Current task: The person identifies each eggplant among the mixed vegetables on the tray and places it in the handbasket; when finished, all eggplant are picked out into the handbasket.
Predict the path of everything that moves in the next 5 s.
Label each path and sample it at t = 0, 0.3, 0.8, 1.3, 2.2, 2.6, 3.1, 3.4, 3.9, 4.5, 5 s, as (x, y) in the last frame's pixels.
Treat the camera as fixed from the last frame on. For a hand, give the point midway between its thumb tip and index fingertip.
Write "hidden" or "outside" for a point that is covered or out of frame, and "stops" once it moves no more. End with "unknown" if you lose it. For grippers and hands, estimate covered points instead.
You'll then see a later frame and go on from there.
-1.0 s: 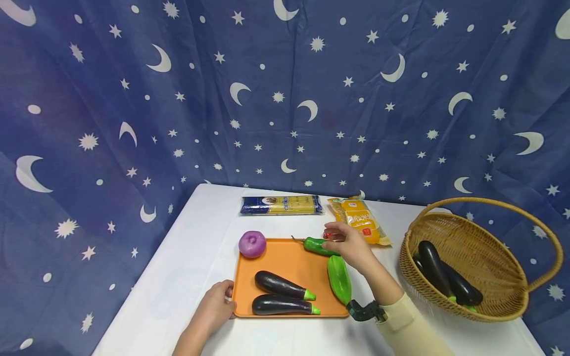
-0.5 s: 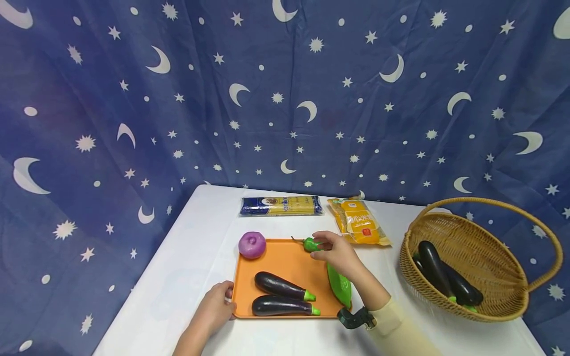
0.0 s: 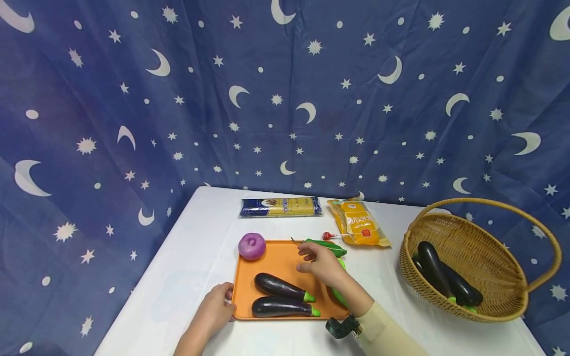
dark purple eggplant: (281, 288) (281, 288) (281, 288) (278, 289) (277, 288) (277, 287) (285, 269) (290, 261) (306, 250) (324, 242) (344, 234)
right hand: (296, 257) (289, 265) (283, 270) (277, 274) (271, 286) (271, 285) (280, 266) (286, 257) (302, 245) (322, 236) (342, 228)

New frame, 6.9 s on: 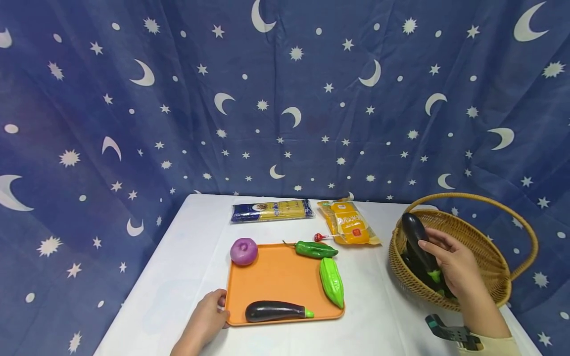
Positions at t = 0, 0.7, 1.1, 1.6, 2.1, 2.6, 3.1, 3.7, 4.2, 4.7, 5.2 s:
dark purple eggplant: (419, 243) (437, 253) (439, 256) (436, 262) stops
right hand: (419, 234) (435, 241) (437, 246) (435, 253) (437, 252) (440, 242) (420, 229) (398, 219) (379, 216) (361, 216) (336, 218)

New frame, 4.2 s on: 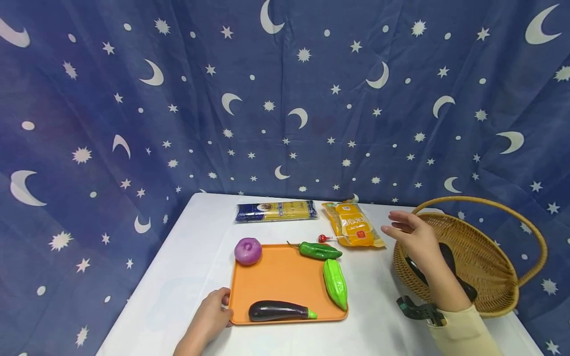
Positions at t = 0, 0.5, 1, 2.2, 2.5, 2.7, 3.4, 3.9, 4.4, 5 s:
right hand: (385, 219) (367, 217) (341, 219) (299, 247) (292, 255) (288, 260) (279, 283) (276, 295) (274, 305) (274, 311)

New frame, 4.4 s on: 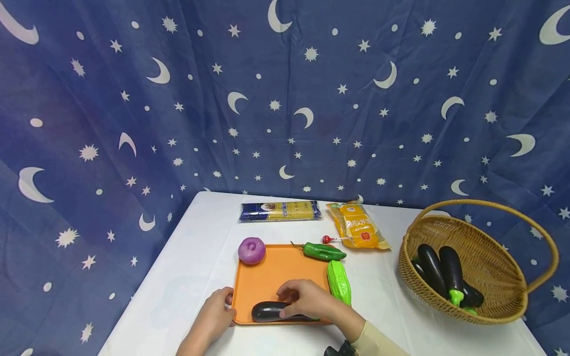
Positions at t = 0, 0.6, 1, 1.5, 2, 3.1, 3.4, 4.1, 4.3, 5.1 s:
dark purple eggplant: (282, 311) (282, 312) (284, 305) (288, 284) (295, 267) (329, 244) (338, 240) (358, 236) (364, 235) (390, 235)
right hand: (278, 305) (278, 312) (279, 304) (284, 281) (295, 262) (329, 240) (338, 237) (359, 231) (365, 230) (392, 230)

